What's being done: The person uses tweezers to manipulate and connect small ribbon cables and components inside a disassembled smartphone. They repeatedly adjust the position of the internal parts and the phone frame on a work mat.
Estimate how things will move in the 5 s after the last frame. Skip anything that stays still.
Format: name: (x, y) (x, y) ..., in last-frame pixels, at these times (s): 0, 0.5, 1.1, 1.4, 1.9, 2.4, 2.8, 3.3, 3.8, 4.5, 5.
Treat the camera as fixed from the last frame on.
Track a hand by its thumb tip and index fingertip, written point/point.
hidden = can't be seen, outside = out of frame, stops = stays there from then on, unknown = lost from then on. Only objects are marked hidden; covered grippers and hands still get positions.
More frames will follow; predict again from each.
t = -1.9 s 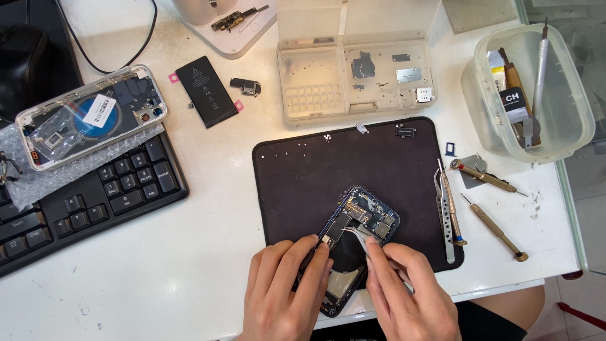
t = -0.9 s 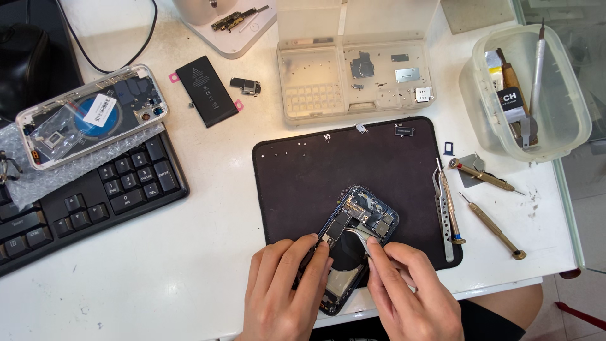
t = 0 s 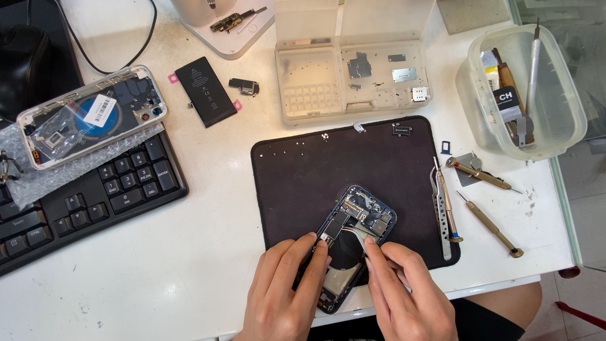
curved metal tweezers: (382, 255) (382, 254) (381, 255) (380, 256) (384, 249) (376, 248) (369, 251) (372, 249) (376, 249) (396, 255) (405, 254)
left hand: (324, 264)/(322, 246) (323, 264)/(321, 244) (324, 265)/(321, 245) (323, 265)/(321, 245) (324, 265)/(321, 246) (323, 265)/(321, 245) (323, 265)/(321, 245) (323, 266)/(320, 246) (322, 265)/(319, 245) (320, 257)/(310, 249) (311, 246)/(304, 245)
right hand: (374, 271)/(371, 244) (373, 265)/(370, 239) (370, 272)/(370, 243) (368, 271)/(369, 242) (373, 263)/(375, 234) (363, 263)/(365, 234) (366, 262)/(363, 236) (363, 263)/(360, 233) (368, 266)/(367, 236) (395, 256)/(401, 237) (399, 250)/(407, 230)

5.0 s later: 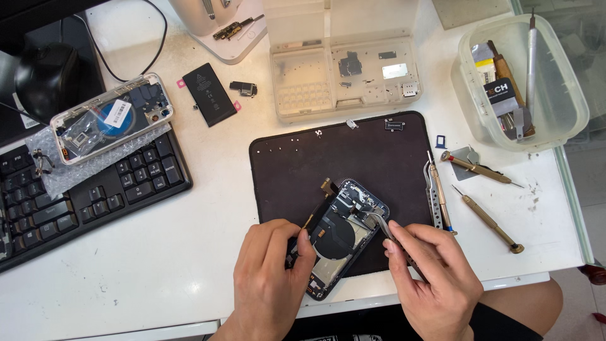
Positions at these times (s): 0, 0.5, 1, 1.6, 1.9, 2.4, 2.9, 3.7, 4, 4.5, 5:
left hand: (305, 234)/(297, 232) (322, 237)/(294, 215) (327, 224)/(306, 208) (329, 218)/(313, 208) (326, 218)/(310, 209) (325, 222)/(307, 209) (318, 235)/(301, 215) (310, 243)/(298, 222) (318, 236)/(300, 219) (314, 233)/(300, 220) (312, 231)/(299, 219)

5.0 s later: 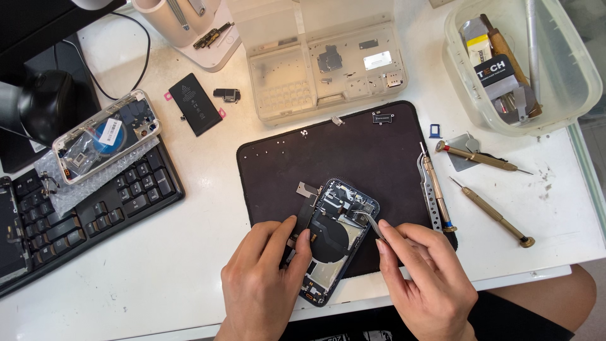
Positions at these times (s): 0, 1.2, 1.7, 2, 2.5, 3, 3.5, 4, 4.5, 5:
curved metal tweezers: (385, 240) (386, 240) (385, 241) (385, 241) (384, 241) (387, 241) (386, 240) (392, 238) (404, 217) (414, 224)
right hand: (382, 241)/(389, 221) (382, 241)/(390, 221) (384, 242)/(390, 220) (383, 243)/(389, 222) (384, 242)/(389, 222) (384, 241)/(392, 222) (383, 241)/(389, 219) (389, 239)/(395, 219) (391, 215)/(405, 200) (405, 227)/(421, 210)

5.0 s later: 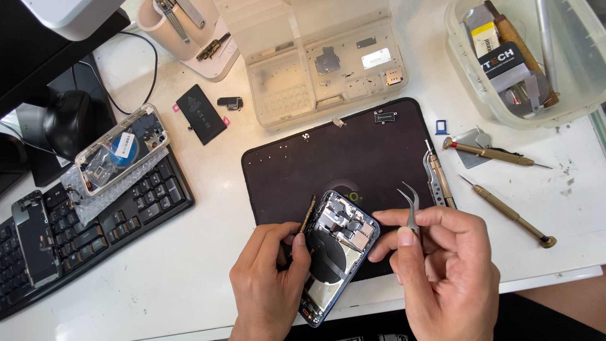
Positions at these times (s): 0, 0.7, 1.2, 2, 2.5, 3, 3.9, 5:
curved metal tweezers: (414, 229) (422, 238) (427, 242) (418, 246) (418, 250) (411, 265) (408, 276) (402, 264)
opened blue smartphone frame: (334, 257) (338, 261) (339, 263) (331, 269) (331, 269) (325, 270) (322, 276) (332, 272)
right hand: (405, 232)/(421, 214) (414, 240)/(434, 225) (419, 242)/(438, 228) (411, 246)/(429, 229) (413, 250)/(431, 234) (408, 260)/(426, 238) (401, 263)/(402, 268) (402, 259)/(417, 243)

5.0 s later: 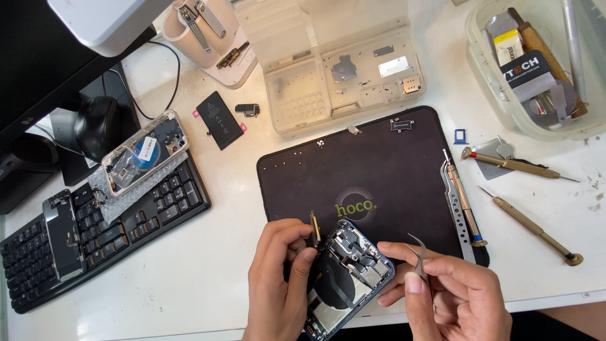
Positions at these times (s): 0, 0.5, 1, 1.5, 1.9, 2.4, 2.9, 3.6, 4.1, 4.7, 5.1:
curved metal tweezers: (419, 276) (418, 269) (421, 241) (421, 211) stops
narrow phone logic board: (314, 242) (313, 257) (313, 264) (313, 258) (313, 252) (311, 241) (311, 236) stops
left hand: (312, 245)/(309, 232) (317, 260)/(308, 241) (327, 267)/(311, 253) (326, 267)/(309, 253) (320, 267)/(310, 256) (312, 251)/(306, 251) (312, 246)/(307, 255) stops
right hand: (418, 271)/(435, 255) (414, 265)/(430, 248) (412, 234)/(421, 217) (358, 248)/(355, 225) (330, 265)/(326, 251) (323, 248)/(322, 240) (325, 248)/(323, 237) stops

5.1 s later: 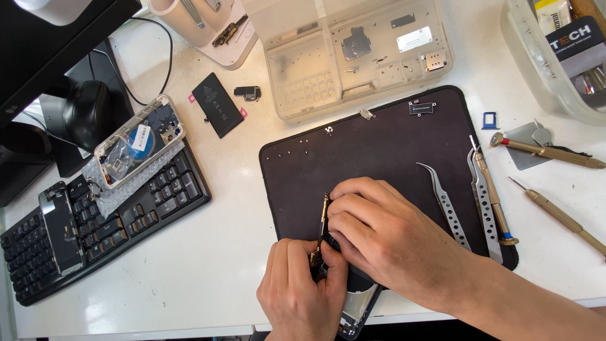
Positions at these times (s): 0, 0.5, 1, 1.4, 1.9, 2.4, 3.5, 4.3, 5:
left hand: (323, 243)/(315, 257) (323, 243)/(315, 257) (322, 245)/(316, 256) (326, 244)/(318, 254) (326, 245)/(320, 259) (324, 246)/(317, 259) (322, 251)/(314, 261) (321, 255)/(313, 265) (321, 257)/(312, 271)
right hand: (340, 247)/(334, 233) (341, 246)/(337, 232) (342, 248)/(332, 228) (338, 250)/(330, 232) (340, 251)/(333, 232) (339, 246)/(336, 232) (341, 241)/(340, 229) (345, 243)/(344, 229) (346, 242)/(349, 230)

